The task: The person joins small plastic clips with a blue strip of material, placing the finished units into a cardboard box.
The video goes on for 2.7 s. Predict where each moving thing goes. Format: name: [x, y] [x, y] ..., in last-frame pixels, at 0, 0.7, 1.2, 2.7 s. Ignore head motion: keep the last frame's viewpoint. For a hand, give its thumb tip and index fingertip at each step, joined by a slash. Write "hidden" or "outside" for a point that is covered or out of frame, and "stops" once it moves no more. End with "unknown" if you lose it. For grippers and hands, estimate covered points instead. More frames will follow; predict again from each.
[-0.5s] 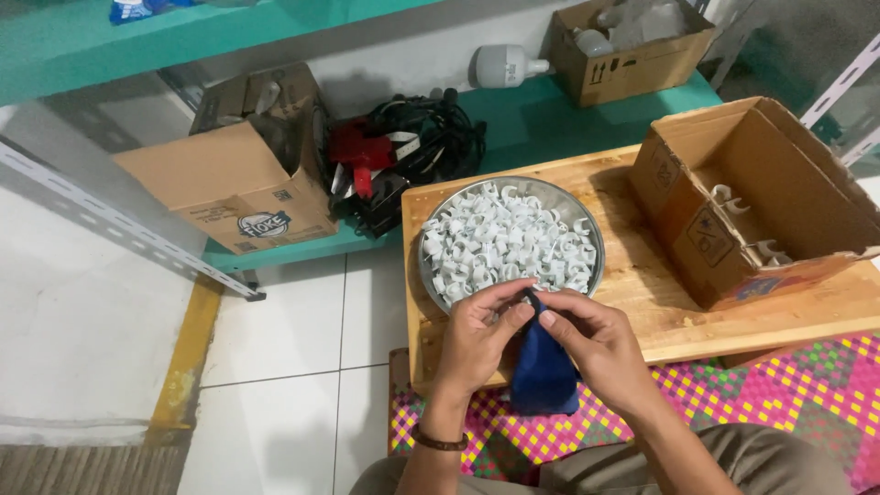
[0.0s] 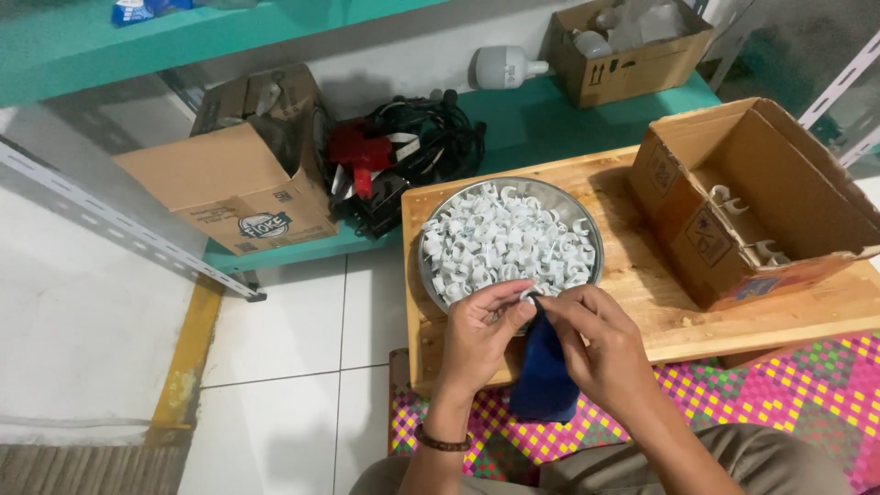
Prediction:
small white plastic clip: [529, 297] [522, 298] [527, 297] [545, 289]
left hand: [531, 311]/[533, 285] [514, 288]/[526, 287] [521, 295]/[531, 294] [542, 305]/[539, 283]
right hand: [561, 327]/[540, 305] [533, 313]/[530, 292] [531, 326]/[536, 315] [573, 307]/[569, 296]

